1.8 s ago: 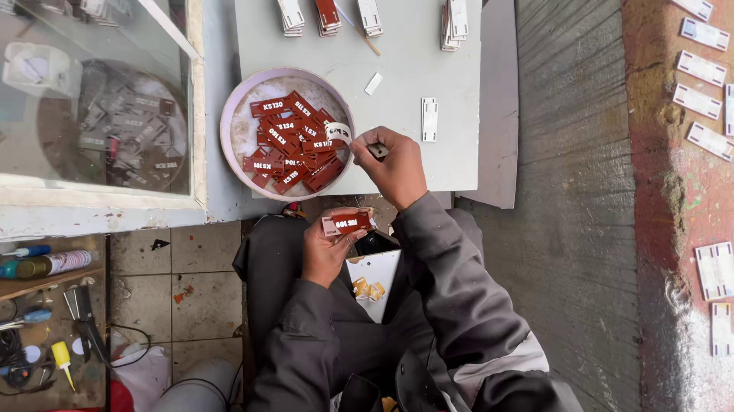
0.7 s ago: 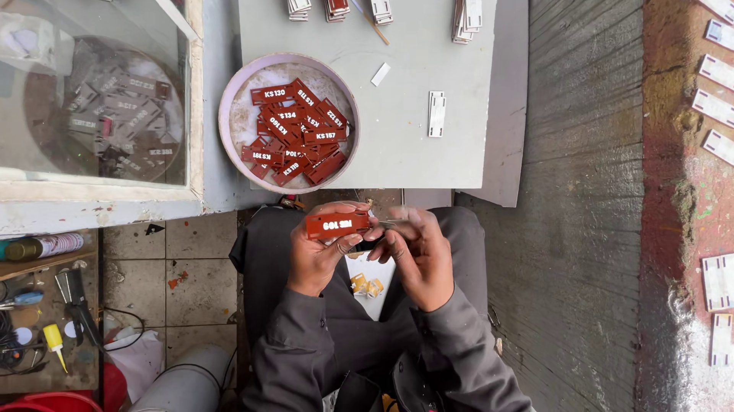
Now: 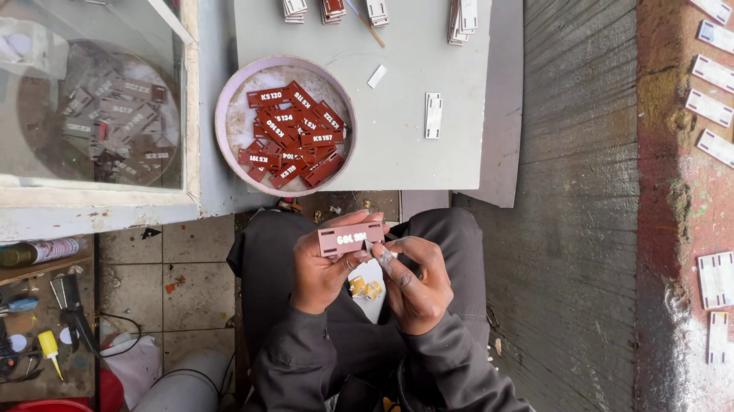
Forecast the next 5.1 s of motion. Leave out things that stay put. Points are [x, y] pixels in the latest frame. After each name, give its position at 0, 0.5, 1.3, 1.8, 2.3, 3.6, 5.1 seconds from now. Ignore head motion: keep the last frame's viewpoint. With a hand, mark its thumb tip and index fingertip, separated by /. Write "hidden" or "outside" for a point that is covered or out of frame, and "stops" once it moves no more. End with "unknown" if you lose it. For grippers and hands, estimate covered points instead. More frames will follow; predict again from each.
red tag marked KS 109: [350, 238] [355, 214] [362, 209] [367, 211] stops
metal utility blade: [382, 253] [393, 222] [384, 216] stops
left hand: [365, 255]/[366, 215] [334, 211]/[350, 195] [359, 220]/[353, 192] [365, 221]/[358, 192] stops
right hand: [385, 258]/[378, 248] [393, 231]/[395, 228] [380, 222]/[392, 199] [381, 223]/[392, 201] [384, 223]/[395, 202] [383, 224]/[392, 204] [381, 225]/[381, 211]

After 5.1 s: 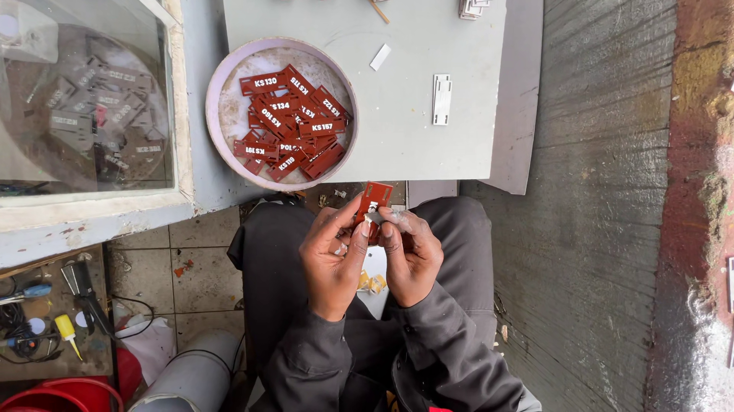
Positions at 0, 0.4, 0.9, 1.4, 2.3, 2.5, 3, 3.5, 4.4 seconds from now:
left hand: [367, 224]/[359, 195] [355, 219]/[350, 198] [350, 210]/[355, 220] [316, 210]/[306, 182] [360, 222]/[364, 213] [359, 223]/[359, 215] stops
right hand: [383, 226]/[384, 210] [392, 224]/[396, 204] [373, 218]/[375, 219] [381, 217]/[381, 224] [399, 212]/[391, 197] [394, 225]/[398, 215] [394, 223]/[395, 216] [393, 223]/[394, 216] [397, 228]/[398, 224]

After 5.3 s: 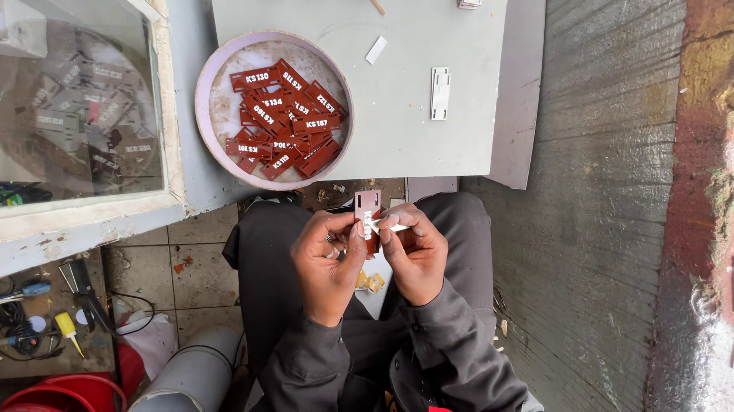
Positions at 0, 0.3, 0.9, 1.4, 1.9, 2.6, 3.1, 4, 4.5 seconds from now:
red tag marked KS 109: [367, 222] [368, 223] [369, 224] [367, 223] [368, 223] [380, 231] [365, 223] [369, 225] [373, 227]
metal utility blade: [391, 225] [392, 226] [394, 228] [391, 229] [392, 228] [419, 198] [400, 231] stops
right hand: [382, 232]/[382, 227] [383, 231]/[384, 226] [384, 232]/[387, 227] [382, 233]/[386, 229] [385, 233]/[388, 227] [407, 206]/[420, 183] [397, 230]/[409, 211] [385, 236]/[396, 220] [391, 234]/[408, 223]

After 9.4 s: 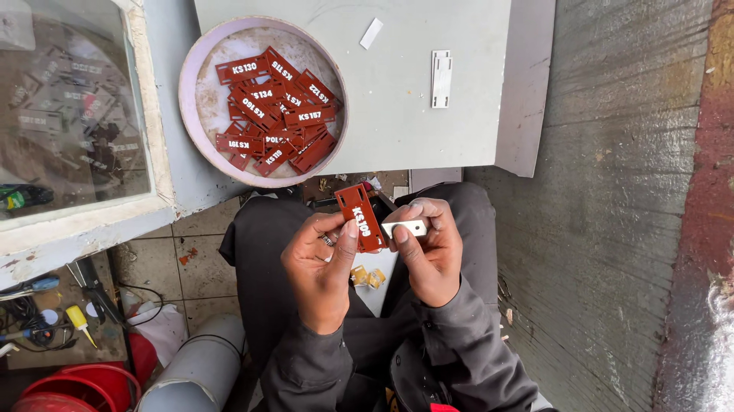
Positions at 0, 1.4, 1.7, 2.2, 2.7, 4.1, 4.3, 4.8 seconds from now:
left hand: [355, 223]/[353, 218] [360, 222]/[352, 217] [362, 221]/[353, 219] [348, 221]/[341, 218] [355, 232]/[349, 231] stops
right hand: [401, 231]/[411, 223] [391, 223]/[393, 218] [393, 222]/[395, 217] [395, 247]/[397, 225] [399, 238]/[400, 223] [400, 225]/[399, 218] stops

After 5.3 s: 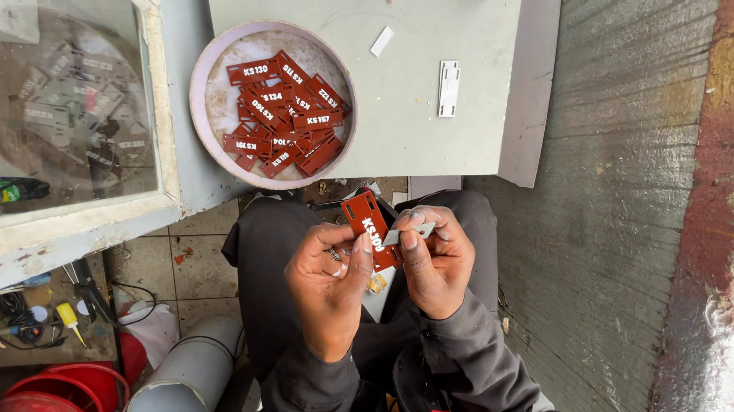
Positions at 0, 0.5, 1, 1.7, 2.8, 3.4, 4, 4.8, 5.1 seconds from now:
red tag marked KS 109: [370, 231] [369, 231] [370, 231] [368, 231] [368, 228] [337, 201] [325, 208] [300, 172] [302, 170]
metal utility blade: [408, 233] [405, 235] [407, 232] [406, 232] [410, 231] [392, 233] [395, 219] [333, 218] [349, 217]
left hand: [365, 240]/[359, 237] [365, 240]/[357, 237] [365, 240]/[358, 234] [365, 237]/[357, 234] [363, 237]/[355, 234] [332, 214]/[323, 212] [319, 216]/[320, 213] [294, 187]/[301, 183] [297, 186]/[301, 189]
right hand: [411, 233]/[411, 225] [409, 234]/[404, 226] [409, 233]/[408, 224] [408, 234]/[409, 225] [415, 235]/[417, 226] [408, 235]/[404, 226] [396, 218]/[390, 217] [331, 229]/[330, 230] [341, 223]/[335, 216]

